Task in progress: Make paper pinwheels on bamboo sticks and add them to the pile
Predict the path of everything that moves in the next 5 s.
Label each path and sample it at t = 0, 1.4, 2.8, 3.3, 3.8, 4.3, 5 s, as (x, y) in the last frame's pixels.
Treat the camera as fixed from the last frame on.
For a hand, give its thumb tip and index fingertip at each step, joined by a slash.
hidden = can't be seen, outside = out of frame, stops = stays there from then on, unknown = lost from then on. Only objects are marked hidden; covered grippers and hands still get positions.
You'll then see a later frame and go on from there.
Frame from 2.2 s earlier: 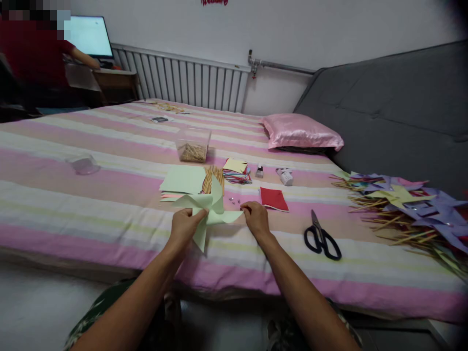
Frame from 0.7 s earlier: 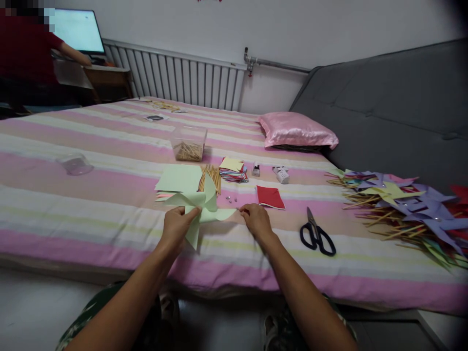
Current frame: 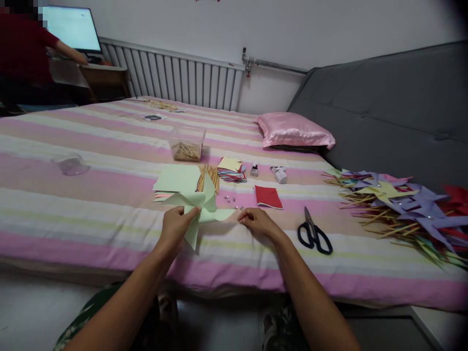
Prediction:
light green paper pinwheel: (200, 210) hidden (223, 221) stops
silver thumbtack: (238, 218) (243, 220) (227, 226) stops
right hand: (244, 221)/(238, 222) (247, 220)/(243, 221) (230, 228)/(228, 227) (229, 224)/(228, 225) (230, 222)/(230, 224) stops

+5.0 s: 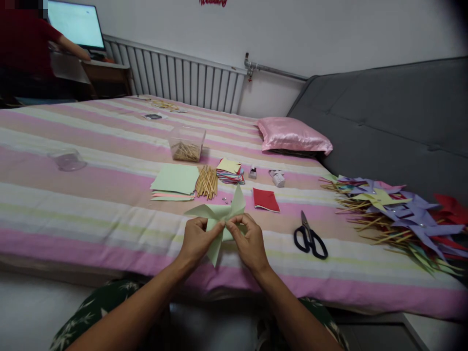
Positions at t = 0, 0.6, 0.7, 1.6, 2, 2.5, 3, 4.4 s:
light green paper pinwheel: (222, 220) (222, 219) (221, 219) (224, 221) (223, 222) (224, 222) (225, 224) (235, 218)
left hand: (225, 222)/(216, 236) (225, 222)/(221, 231) (226, 222)/(222, 229) (226, 224)/(227, 223) (227, 225)/(226, 223) (228, 226)/(228, 224) (231, 227)/(229, 225) (233, 230)/(228, 229)
right hand: (229, 223)/(229, 226) (229, 221)/(232, 223) (230, 222)/(236, 219) (227, 224)/(225, 218) (226, 224)/(224, 219) (229, 223)/(226, 219) (231, 221)/(228, 220) (235, 217)/(233, 216)

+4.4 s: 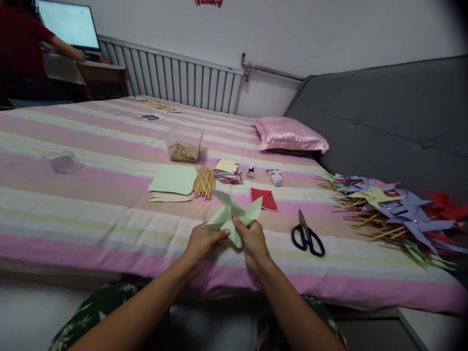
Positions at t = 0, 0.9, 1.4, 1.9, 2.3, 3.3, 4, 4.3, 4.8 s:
light green paper pinwheel: (233, 217) (264, 209) (267, 208) (267, 207) (269, 208) (298, 220) (286, 227) (262, 218) (261, 215)
bamboo stick: hidden hidden hidden hidden hidden (255, 225) (256, 232) (250, 227) (241, 220)
left hand: (231, 230)/(226, 229) (203, 192)/(206, 186) (209, 193)/(210, 190) (208, 191)/(208, 190) (214, 195)/(206, 200) (240, 242)/(238, 248) (242, 251)/(238, 258) (246, 243)/(245, 250) (243, 231)/(242, 238)
right hand: (233, 217)/(231, 216) (265, 209)/(264, 204) (268, 207)/(265, 203) (268, 208)/(266, 203) (270, 209)/(269, 204) (297, 213)/(289, 211) (287, 217)/(279, 216) (264, 217)/(259, 212) (262, 215)/(257, 210)

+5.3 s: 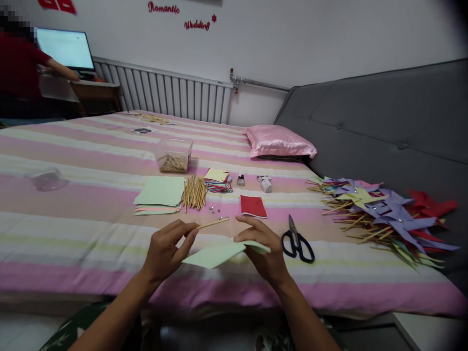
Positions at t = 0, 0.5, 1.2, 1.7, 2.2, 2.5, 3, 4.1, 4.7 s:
light green paper pinwheel: (227, 252) (225, 251) (225, 248) (224, 248) (224, 248) (224, 248) (227, 238) (226, 212) (229, 215)
bamboo stick: (211, 224) (217, 233) (217, 234) (216, 234) (217, 234) (218, 235) hidden (205, 225) (207, 229)
left hand: (196, 233)/(201, 229) (196, 239)/(208, 232) (191, 239)/(207, 234) (192, 239)/(206, 235) (195, 239)/(206, 237) (196, 240)/(208, 238) (201, 242)/(211, 239) (199, 231)/(204, 233) (204, 235)/(207, 238)
right hand: (240, 243)/(236, 241) (240, 244)/(232, 241) (238, 244)/(232, 238) (238, 244)/(231, 237) (238, 242)/(231, 238) (240, 241)/(233, 240) (238, 235)/(240, 231) (256, 218)/(255, 215) (262, 215)/(263, 209)

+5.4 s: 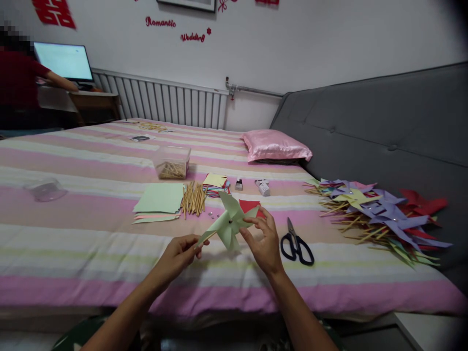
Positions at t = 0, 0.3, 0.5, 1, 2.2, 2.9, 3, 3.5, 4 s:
light green paper pinwheel: (230, 221) (231, 222) (232, 222) (237, 225) (233, 220) (234, 226) (236, 228) (235, 227) (224, 213)
silver thumbtack: (230, 221) (231, 223) (233, 223) hidden (233, 220) (234, 226) (236, 229) (235, 227) (224, 213)
left hand: (206, 244)/(209, 246) (206, 246)/(209, 250) (208, 247)/(212, 249) (212, 247)/(217, 245) (213, 243)/(215, 245) (213, 248)/(213, 256) (214, 250)/(212, 260) (215, 249)/(217, 253) (211, 242)/(214, 243)
right hand: (242, 229)/(245, 221) (245, 227)/(244, 219) (246, 225)/(245, 219) (249, 224)/(245, 222) (244, 228)/(244, 219) (249, 225)/(252, 223) (251, 225)/(256, 218) (262, 220)/(271, 210) (240, 227)/(239, 227)

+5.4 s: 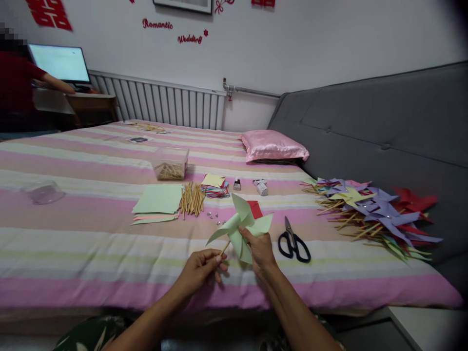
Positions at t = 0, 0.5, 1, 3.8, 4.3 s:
light green paper pinwheel: (241, 227) (243, 219) (228, 208) (332, 171) (334, 179)
bamboo stick: (225, 248) (226, 243) (217, 233) (317, 178) hidden
silver thumbtack: hidden hidden (228, 208) (332, 171) (334, 179)
left hand: (226, 256)/(227, 258) (223, 256)/(223, 261) (216, 247)/(217, 250) unknown
right hand: (240, 226)/(242, 220) (245, 221)/(243, 221) (241, 224)/(241, 230) (310, 178)/(312, 179) (310, 181)/(312, 183)

